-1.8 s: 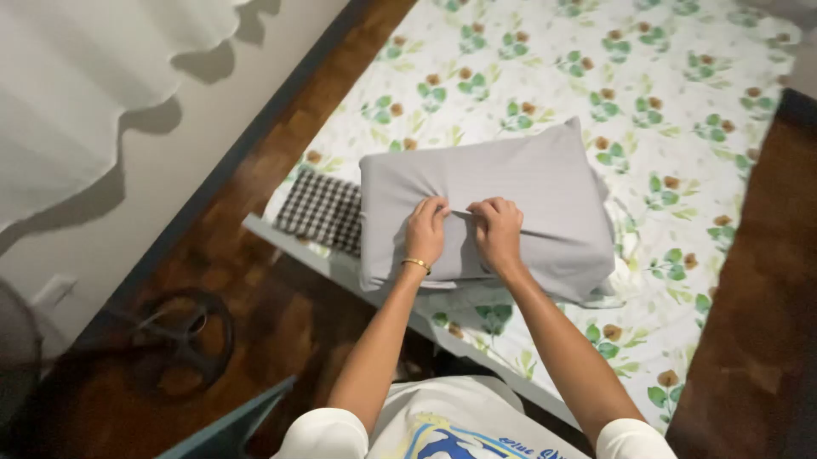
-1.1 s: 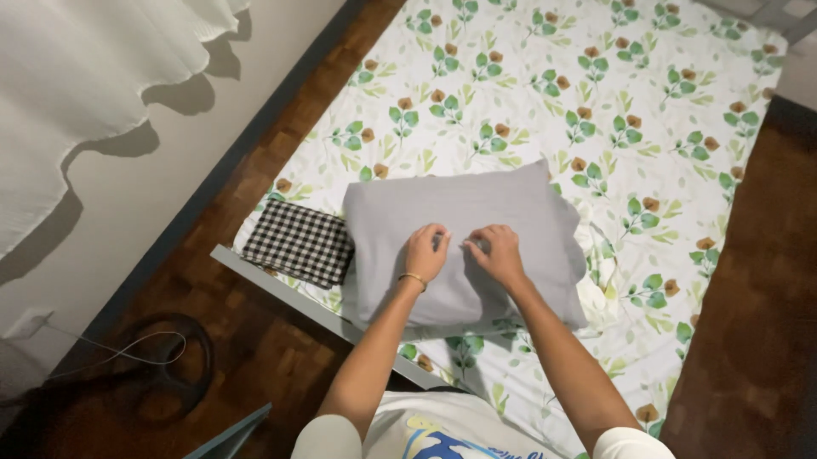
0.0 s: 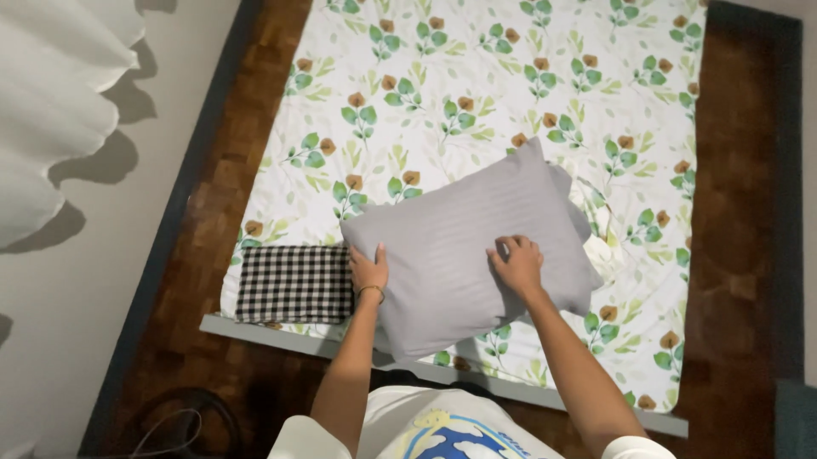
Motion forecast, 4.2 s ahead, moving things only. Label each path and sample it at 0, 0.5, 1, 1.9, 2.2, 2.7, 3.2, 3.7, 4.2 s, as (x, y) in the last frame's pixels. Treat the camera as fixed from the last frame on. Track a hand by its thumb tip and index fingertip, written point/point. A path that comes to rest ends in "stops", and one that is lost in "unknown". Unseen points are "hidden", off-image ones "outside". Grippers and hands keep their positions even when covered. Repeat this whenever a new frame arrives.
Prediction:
gray striped pillow: (465, 249) (475, 242) (473, 238) (489, 235) (501, 238) (635, 255) (707, 315) (742, 352) (801, 379)
left hand: (381, 245)/(353, 248) (388, 236)/(365, 242) (385, 233)/(372, 235) (404, 241)/(395, 239) (415, 236)/(401, 240) (535, 301)/(526, 301) (676, 385)/(675, 367) (756, 435)/(757, 407) outside
right hand: (491, 253)/(497, 243) (501, 250)/(515, 240) (513, 242)/(514, 266) (516, 270)/(557, 291) (536, 280)/(576, 292) (664, 335)/(716, 350) (732, 400)/(782, 421) (787, 455)/outside outside

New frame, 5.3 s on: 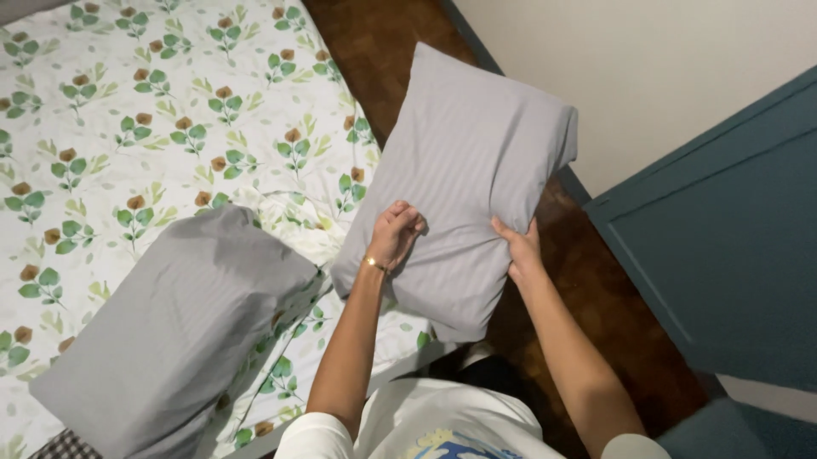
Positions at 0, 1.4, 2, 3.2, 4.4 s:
gray striped pillow: (460, 191) (494, 90) (486, 78) (480, 116) (535, 11)
left hand: (418, 211)/(402, 214) (450, 154)/(437, 143) (463, 118)/(424, 141) (466, 155)/(429, 169) (511, 38)/(476, 55)
right hand: (488, 220)/(517, 206) (527, 93)/(533, 68) (529, 76)/(527, 51) (518, 100)/(527, 62) outside

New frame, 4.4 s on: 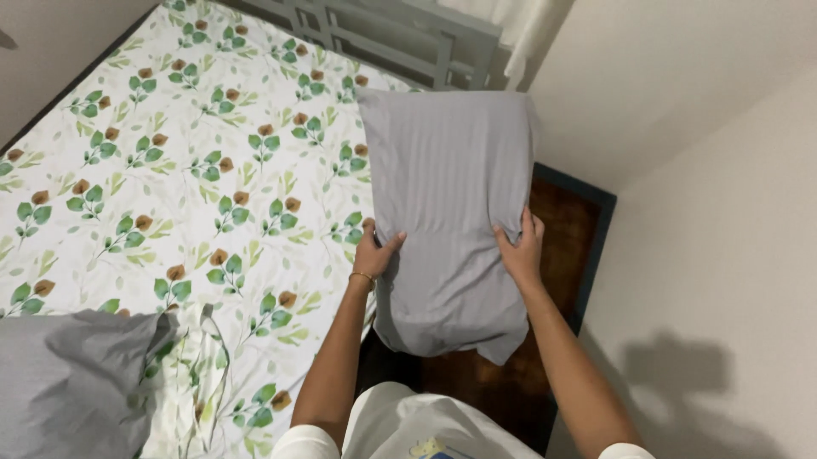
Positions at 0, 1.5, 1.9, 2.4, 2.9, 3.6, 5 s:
gray striped pillow: (449, 219) (451, 148) (446, 148) (433, 134) (419, 147) (411, 144) (356, 128)
left hand: (404, 234)/(381, 225) (419, 174)/(398, 182) (416, 168)/(399, 182) (400, 158)/(391, 173) (390, 182)/(391, 194) (409, 191)/(405, 201) (359, 156)/(348, 178)
right hand: (494, 230)/(523, 207) (491, 137)/(497, 109) (478, 129)/(480, 104) (453, 113)/(460, 91) (454, 130)/(449, 115) (471, 139)/(478, 144) (416, 114)/(416, 117)

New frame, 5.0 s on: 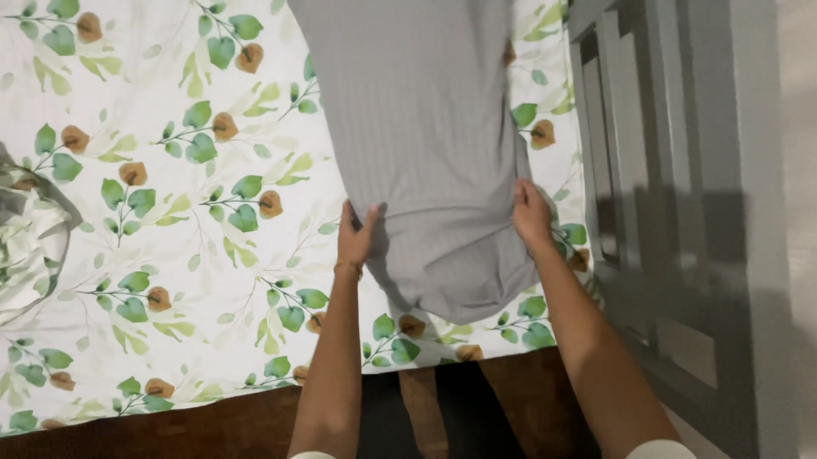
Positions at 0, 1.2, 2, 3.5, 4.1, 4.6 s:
gray striped pillow: (421, 134) (413, 142) (418, 140) (420, 125) (420, 138) (441, 144)
left hand: (381, 202)/(351, 197) (391, 261)/(366, 254) (360, 272)/(350, 273) (385, 251)/(351, 244) (398, 242)/(366, 237) (400, 250)/(381, 248)
right hand: (520, 188)/(518, 181) (514, 201)/(511, 200) (519, 233)/(520, 235) (483, 222)/(506, 207) (460, 228)/(508, 200) (486, 242)/(507, 227)

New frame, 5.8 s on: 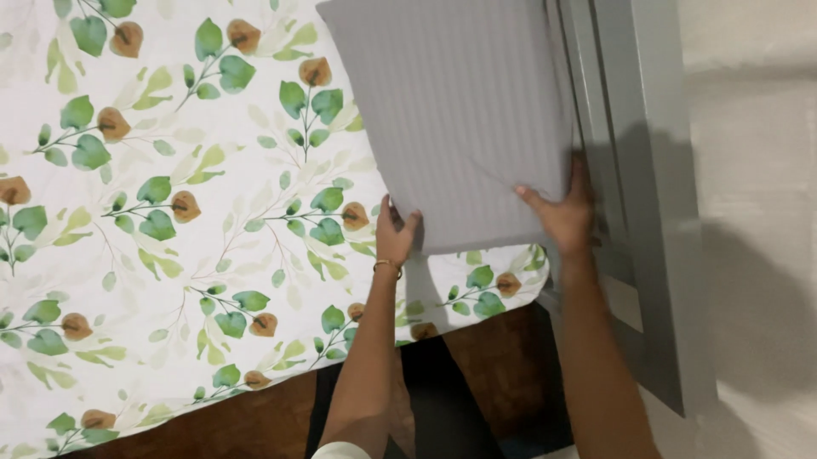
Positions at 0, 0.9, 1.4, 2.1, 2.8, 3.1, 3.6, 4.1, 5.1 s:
gray striped pillow: (457, 108) (460, 108) (462, 115) (479, 116) (487, 137) stops
left hand: (420, 211)/(389, 195) (383, 161)/(383, 164) (395, 170)/(387, 176) (413, 167)/(388, 160) (436, 236)/(415, 219) (366, 280)/(352, 262) (153, 448)/(153, 421) outside outside
right hand: (516, 188)/(567, 164) (497, 174)/(536, 142) (489, 182)/(535, 153) (489, 182)/(533, 145) (439, 244)/(447, 222) (375, 310)/(371, 290) (177, 447)/(157, 431) outside outside

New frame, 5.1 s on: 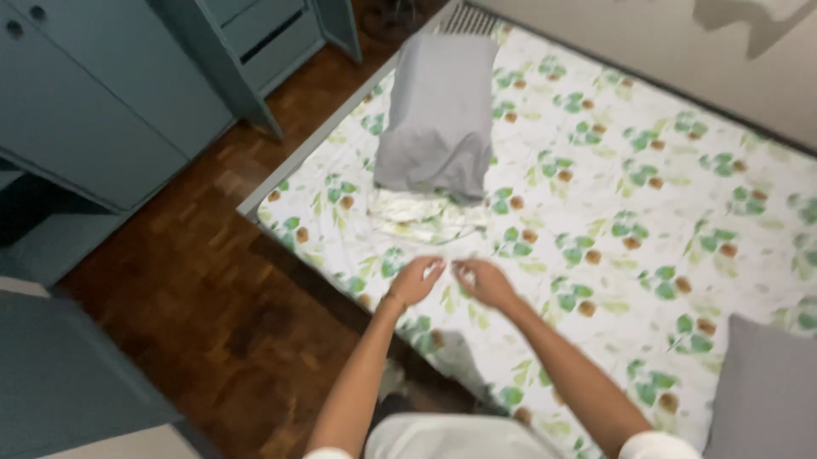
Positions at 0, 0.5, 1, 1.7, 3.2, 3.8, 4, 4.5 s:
gray striped pillow: (437, 117) (437, 117) (437, 117) (437, 117) (440, 101) (455, 108) (454, 127) (486, 154)
left hand: (440, 266)/(441, 259) (411, 246)/(416, 243) (429, 208)/(432, 208) (407, 144)/(406, 141) (402, 151)/(396, 157) (479, 175)/(471, 179) (502, 198)/(493, 202) (450, 183)/(439, 184)
right hand: (460, 276)/(456, 265) (438, 259)/(439, 252) (454, 218)/(454, 216) (455, 158)/(456, 163) (464, 152)/(466, 159) (490, 166)/(495, 201) (502, 203)/(485, 218) (562, 200)/(567, 211)

